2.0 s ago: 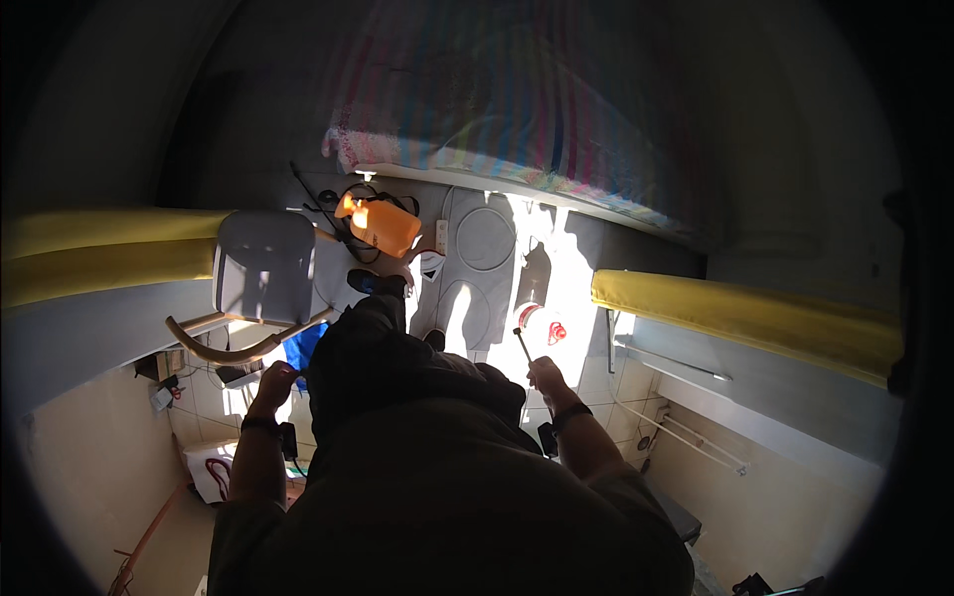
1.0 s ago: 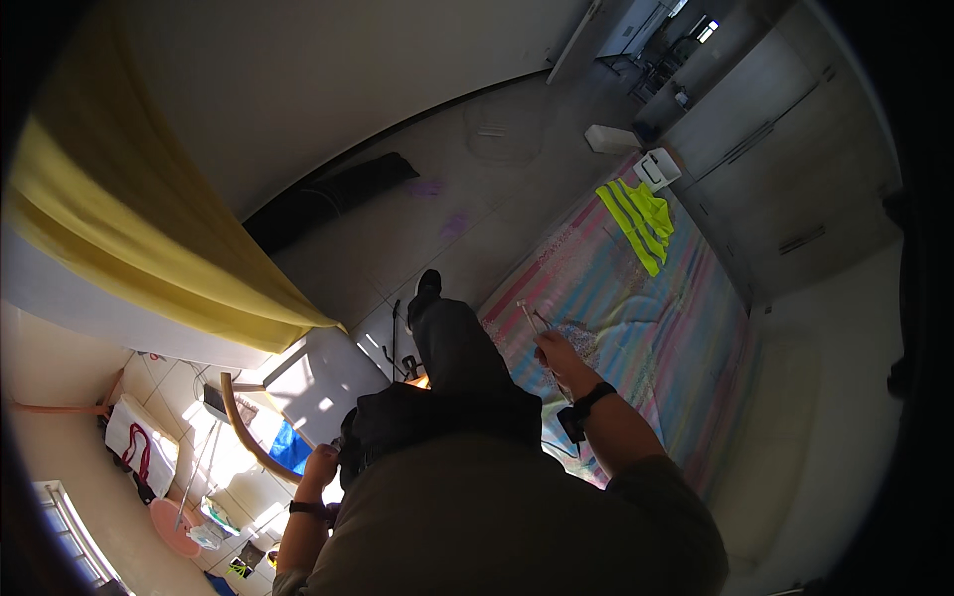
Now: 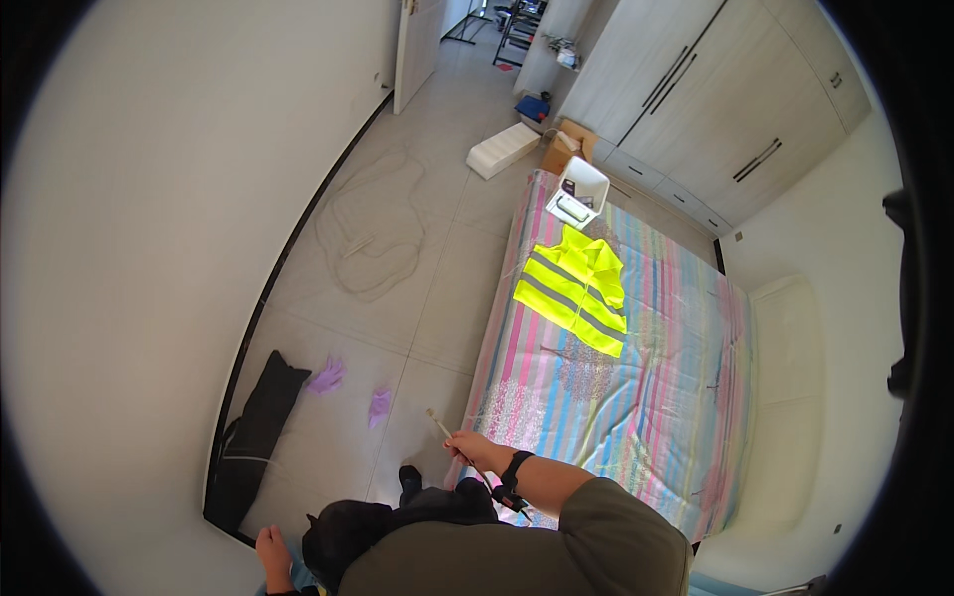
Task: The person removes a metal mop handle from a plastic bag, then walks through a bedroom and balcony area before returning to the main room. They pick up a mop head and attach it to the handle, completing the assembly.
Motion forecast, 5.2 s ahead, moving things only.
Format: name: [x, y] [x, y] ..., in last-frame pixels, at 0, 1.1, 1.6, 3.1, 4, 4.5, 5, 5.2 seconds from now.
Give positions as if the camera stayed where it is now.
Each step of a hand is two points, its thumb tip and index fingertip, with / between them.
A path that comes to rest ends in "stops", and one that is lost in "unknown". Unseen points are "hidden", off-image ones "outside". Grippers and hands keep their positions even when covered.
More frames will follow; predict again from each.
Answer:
thin metal rod: [443, 428] [525, 226] [528, 136] [514, 58] [516, 32] hidden hidden hidden
left hand: [274, 527]/[275, 538] [372, 172]/[364, 173] [389, 121]/[380, 122] [457, 21]/[453, 23] [461, 6]/[458, 8] [486, 0]/[484, 1] [505, 2]/[504, 3] [508, 5]/[507, 6]
right hand: [446, 441]/[445, 447] [521, 227]/[520, 238] [524, 135]/[524, 143] [515, 57]/[515, 61] [518, 32]/[517, 33] [504, 24]/[505, 24] [501, 11]/[499, 12] [502, 8]/[500, 9]

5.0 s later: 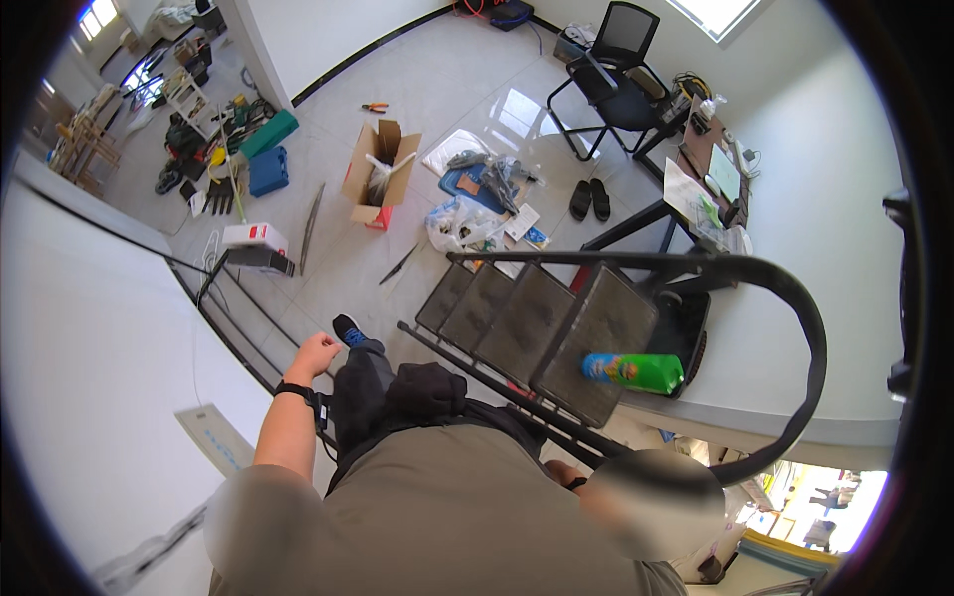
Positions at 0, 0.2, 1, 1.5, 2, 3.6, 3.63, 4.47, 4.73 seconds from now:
left hand: [340, 346]/[333, 347] [322, 312]/[317, 314] [243, 280]/[241, 284] [218, 212]/[215, 218] [225, 151]/[222, 157] [264, 59]/[260, 63] [264, 58]/[261, 62] [263, 65]/[261, 70] [271, 64]/[268, 69]
right hand: [537, 472]/[547, 480] [508, 456]/[517, 466] [444, 321]/[452, 331] [417, 220]/[424, 227] [370, 175]/[370, 173] [388, 104]/[392, 107] [389, 107]/[393, 109] [401, 87]/[404, 92] [403, 91]/[406, 97]

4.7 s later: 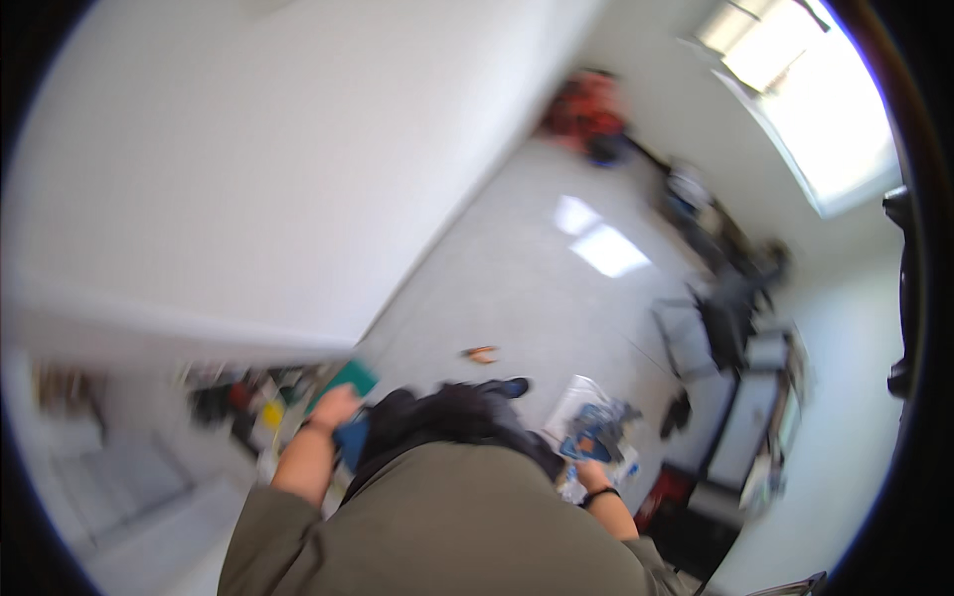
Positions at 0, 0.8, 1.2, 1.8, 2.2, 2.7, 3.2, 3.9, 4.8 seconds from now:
thin metal rod: hidden [612, 407] [636, 407] [662, 390] [689, 388] [694, 376] [690, 369] [704, 368] [699, 374]
left hand: [360, 401]/[352, 398] [481, 280]/[470, 277] [557, 237]/[549, 232] [648, 219]/[641, 215] [677, 216]/[670, 212] [704, 223]/[698, 222] stops
right hand: [575, 466]/[576, 468] [618, 424]/[612, 433] [637, 418]/[629, 431] [659, 395]/[651, 406] [686, 395]/[678, 407] [699, 377]/[696, 388] [695, 372]/[692, 384] [709, 372]/[710, 380] [700, 380]/[704, 385]

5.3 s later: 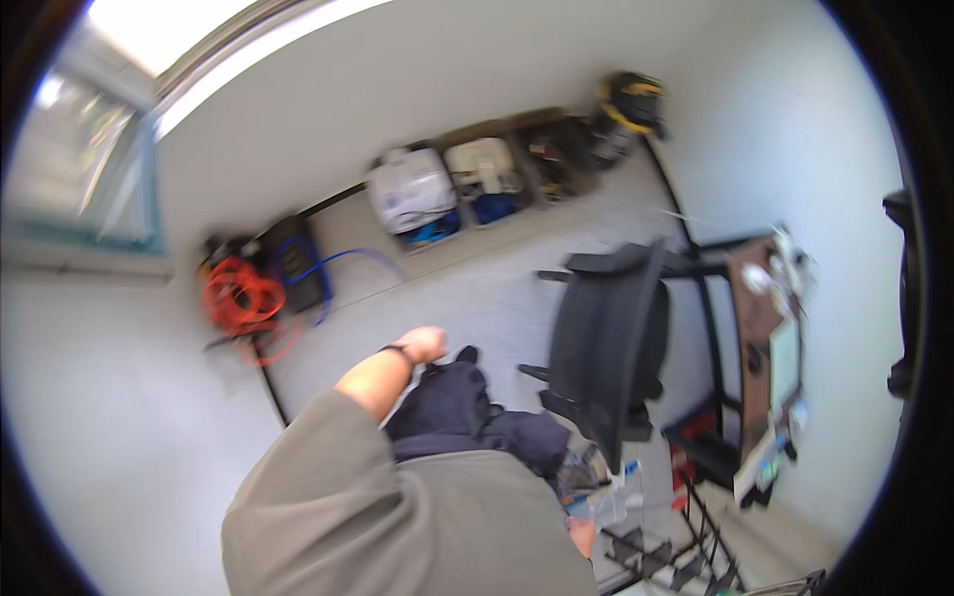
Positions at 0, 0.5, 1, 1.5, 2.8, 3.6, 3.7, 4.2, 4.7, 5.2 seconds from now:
thin metal rod: [561, 503] [544, 488] [527, 472] [501, 454] [487, 469] [394, 535] [406, 540] [381, 551] [403, 572] [386, 593]
left hand: [443, 352]/[436, 350] [469, 333]/[463, 326] [450, 253]/[442, 251] [451, 231]/[444, 230] [473, 245]/[470, 239] [538, 427]/[540, 417] [543, 444]/[546, 434] [581, 516]/[586, 510] [550, 571]/[556, 565] outside/[536, 591]
right hand: [571, 518]/[576, 524] [558, 493]/[564, 498] [523, 497]/[530, 507] [495, 477]/[502, 493] [477, 494]/[477, 505] [389, 544]/[383, 545] [391, 553]/[384, 554] [370, 549]/[360, 545] [382, 574]/[377, 569] [371, 595]/[367, 591]

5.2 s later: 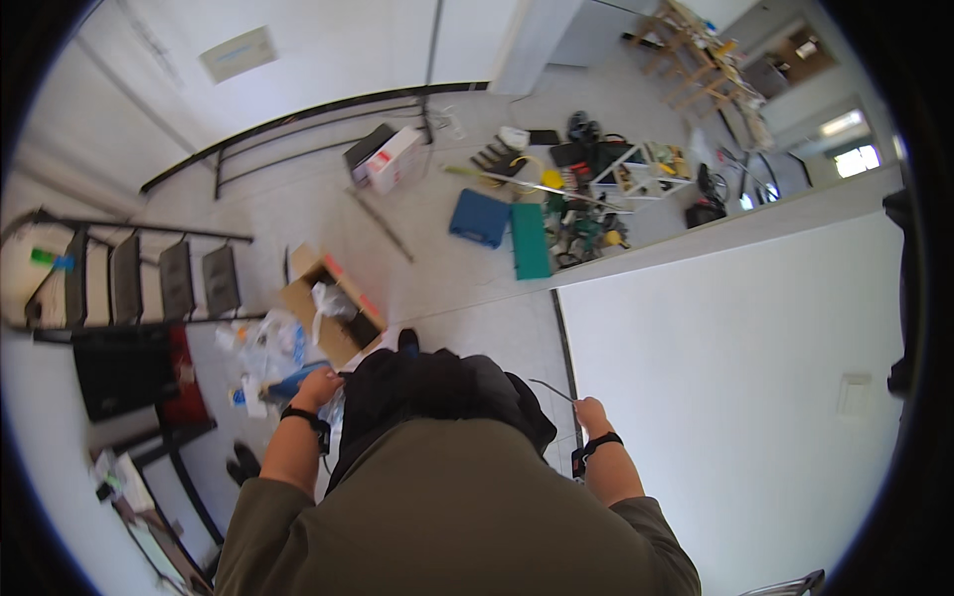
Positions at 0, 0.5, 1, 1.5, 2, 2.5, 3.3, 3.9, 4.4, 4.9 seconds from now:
thin metal rod: [555, 390] [563, 336] [580, 273] [591, 243] [588, 223] hidden hidden [671, 114] [710, 150] [727, 177]
left hand: [341, 382]/[336, 383] [377, 283]/[368, 284] [393, 189]/[384, 191] [416, 116]/[409, 119] [435, 90]/[429, 92] [522, 45]/[516, 46] [621, 49]/[617, 49] [655, 56]/[652, 55] [681, 62]/[677, 59] [722, 105]/[720, 104]
right hand: [575, 407]/[576, 408] [578, 336]/[584, 341] [589, 283]/[593, 292] [605, 237]/[609, 252] [607, 211]/[609, 226] [606, 184]/[603, 194] [628, 128]/[629, 130] [667, 121]/[661, 125] [703, 153]/[698, 156] [718, 178]/[712, 181]

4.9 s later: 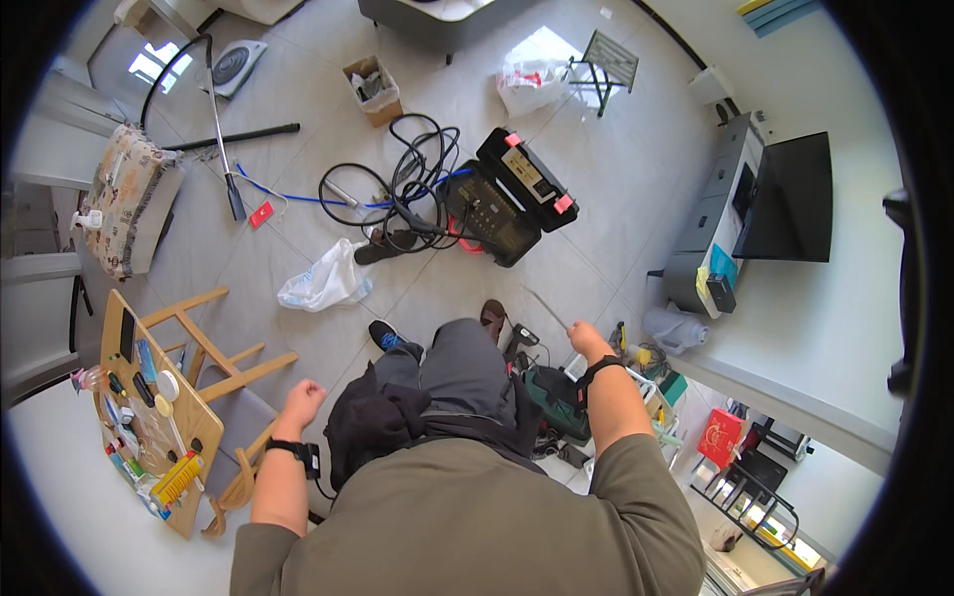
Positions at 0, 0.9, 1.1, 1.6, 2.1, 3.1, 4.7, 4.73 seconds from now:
thin metal rod: [550, 310] [505, 208] [501, 204] [499, 208] [499, 198] stops
left hand: [324, 394]/[318, 393] [358, 320]/[353, 326] [353, 324]/[349, 329] [352, 319]/[348, 322] [357, 297]/[351, 304] [303, 314]/[301, 309] [348, 402]/[343, 392] [349, 402]/[343, 392]
right hand: [568, 329]/[572, 329] [524, 242]/[526, 245] [521, 237]/[522, 239] [515, 235]/[517, 239] [507, 279]/[510, 281] [508, 406]/[512, 413] [510, 426]/[515, 424] [510, 426]/[514, 424]

